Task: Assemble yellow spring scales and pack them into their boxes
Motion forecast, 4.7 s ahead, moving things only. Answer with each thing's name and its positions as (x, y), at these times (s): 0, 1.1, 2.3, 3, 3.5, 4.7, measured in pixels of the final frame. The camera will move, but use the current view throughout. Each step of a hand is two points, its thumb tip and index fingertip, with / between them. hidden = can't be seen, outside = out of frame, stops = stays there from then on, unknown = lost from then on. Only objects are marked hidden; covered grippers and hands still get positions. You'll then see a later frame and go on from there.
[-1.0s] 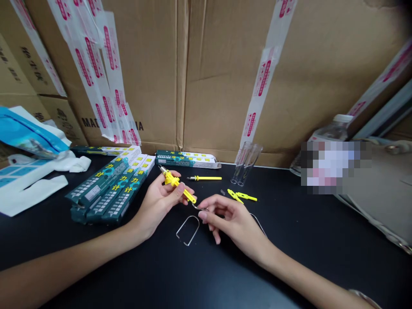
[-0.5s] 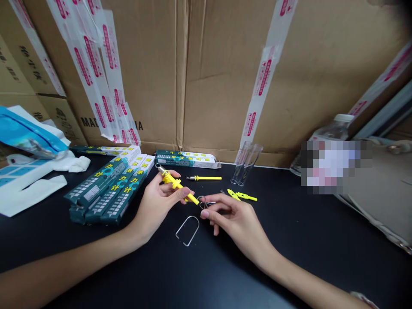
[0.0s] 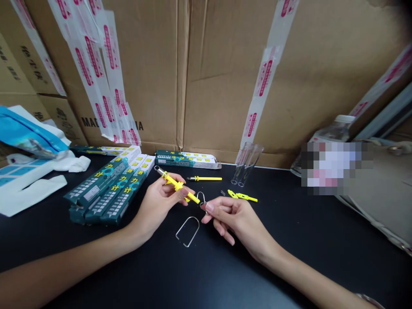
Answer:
yellow scale rod with metal tip and end cap: (180, 186) (185, 192) (188, 201) (189, 202) (189, 197) (187, 203)
small metal hook: (202, 202) (200, 211) (199, 225) (199, 225) (202, 221) (192, 241)
left hand: (192, 187)/(183, 183) (196, 190)/(187, 185) (200, 201)/(190, 198) (202, 200)/(193, 201) (200, 194)/(191, 195) (197, 189)/(193, 195)
right hand: (203, 206)/(202, 212) (206, 212)/(198, 215) (205, 230)/(209, 238) (205, 223)/(208, 234) (203, 217)/(202, 226) (194, 238)/(201, 243)

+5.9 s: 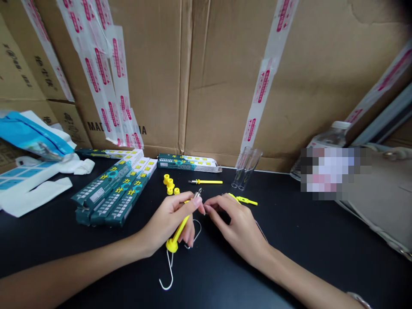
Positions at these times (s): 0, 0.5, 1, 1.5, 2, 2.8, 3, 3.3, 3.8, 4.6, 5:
yellow scale rod with metal tip and end cap: (183, 223) (170, 199) (181, 209) (188, 200) (189, 205) (189, 202) (188, 202) (187, 203) (188, 203) (187, 206) (184, 210)
small metal hook: (169, 274) (167, 238) (162, 250) (160, 257) (160, 259) (158, 259) (159, 255) (159, 254) (160, 253) hidden hidden
flat yellow slotted plastic piece: (232, 197) (235, 199) (236, 201) (235, 191) (217, 206) (211, 206) (210, 206) (209, 209) stops
left hand: (202, 197)/(201, 213) (176, 175)/(184, 185) (195, 189)/(197, 193) (199, 197)/(199, 203) (205, 202)/(202, 200) (202, 202)/(201, 198) (202, 202)/(202, 198) (201, 201)/(202, 198) (200, 202)/(200, 198) (201, 205)/(200, 201) (200, 206)/(197, 204)
right hand: (210, 208)/(206, 214) (215, 201)/(216, 216) (234, 193)/(232, 188) (230, 189)/(232, 190) (213, 208)/(207, 201) (210, 209)/(199, 199) (209, 210)/(199, 199) (209, 215)/(198, 201) (208, 216)/(198, 201) (209, 218)/(198, 203) (210, 214)/(200, 199)

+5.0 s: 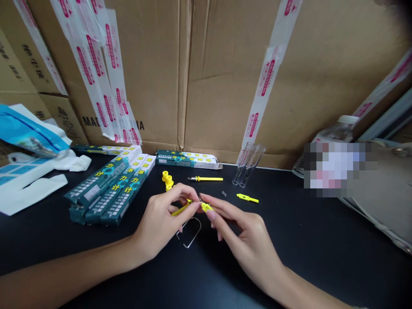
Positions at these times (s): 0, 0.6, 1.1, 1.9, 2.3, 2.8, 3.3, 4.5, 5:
flat yellow slotted plastic piece: (208, 209) (207, 211) (205, 214) (205, 216) (206, 214) (205, 212) (210, 203) (216, 217) (216, 219)
left hand: (199, 204)/(196, 202) (200, 203)/(198, 196) (199, 203)/(200, 199) (200, 202)/(198, 200) (201, 205)/(197, 201) (200, 205)/(198, 203) (201, 206)/(197, 206) (199, 212)/(203, 208) (200, 210)/(204, 206)
right hand: (209, 212)/(199, 197) (209, 214)/(198, 198) (208, 217)/(196, 202) (206, 219)/(196, 204) (207, 217)/(196, 204) (206, 213)/(196, 203) (210, 206)/(202, 202) (207, 202)/(203, 218) (207, 202)/(203, 212)

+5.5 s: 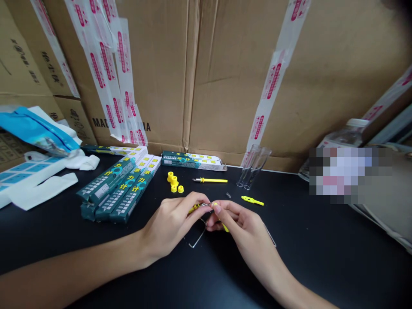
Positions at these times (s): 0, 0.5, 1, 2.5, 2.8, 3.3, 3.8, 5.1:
flat yellow slotted plastic piece: (221, 220) (220, 219) (217, 204) (216, 217) (215, 217) (211, 209) (209, 212) (213, 211)
left hand: (206, 209)/(209, 206) (206, 209)/(208, 206) (206, 210)/(206, 208) (205, 212)/(204, 212) (205, 213)/(203, 212) (204, 213)/(198, 206) (202, 213)/(194, 210) (203, 210)/(207, 209)
right hand: (213, 202)/(207, 213) (212, 205)/(207, 213) (216, 205)/(211, 197) (210, 213)/(206, 219) (210, 213)/(207, 221) (207, 210)/(208, 222) (204, 214)/(207, 227) (208, 209)/(207, 202)

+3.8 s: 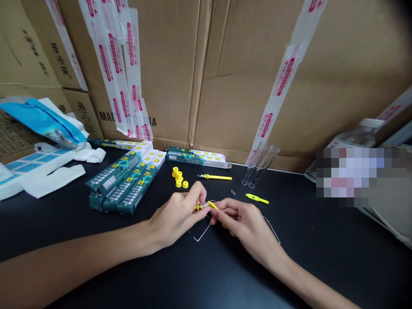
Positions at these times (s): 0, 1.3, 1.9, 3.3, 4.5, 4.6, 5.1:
yellow scale rod with metal tip and end cap: (196, 208) (196, 204) (198, 202) (196, 207) (196, 198) (198, 195) (202, 199)
flat yellow slotted plastic piece: (214, 207) (218, 206) (221, 206) (223, 198) (232, 187) (234, 186) (242, 183)
left hand: (207, 208)/(200, 205) (208, 206)/(212, 205) (209, 202)/(210, 206) (211, 206)/(210, 207) (201, 200)/(200, 200) (201, 200)/(197, 202) (202, 204)/(197, 200)
right hand: (210, 209)/(212, 221) (214, 204)/(212, 198) (219, 206)/(212, 200) (221, 198)/(219, 192) (238, 187)/(235, 178) (242, 186)/(238, 176) (250, 181)/(245, 172)

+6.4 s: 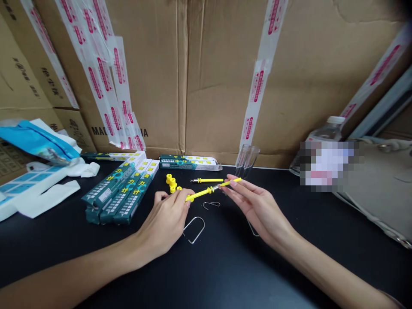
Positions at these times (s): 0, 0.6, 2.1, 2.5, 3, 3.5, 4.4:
yellow scale rod with metal tip and end cap: (199, 194) (194, 201) hidden (150, 185) (146, 193) (152, 204) (152, 204)
flat yellow slotted plastic piece: (229, 182) (221, 188) (168, 170) (150, 159) (145, 153) (153, 162) (154, 163)
left hand: (188, 202)/(196, 200) (198, 209)/(197, 200) (165, 177)/(169, 183) (153, 161)/(157, 169) (147, 155)/(151, 164) (156, 162)/(158, 172) (157, 164)/(160, 173)
right hand: (232, 181)/(229, 178) (222, 190)/(221, 183) (239, 179)/(230, 180) (257, 167)/(252, 163) (261, 162)/(259, 159) (265, 161)/(260, 157) (241, 186)/(232, 190)

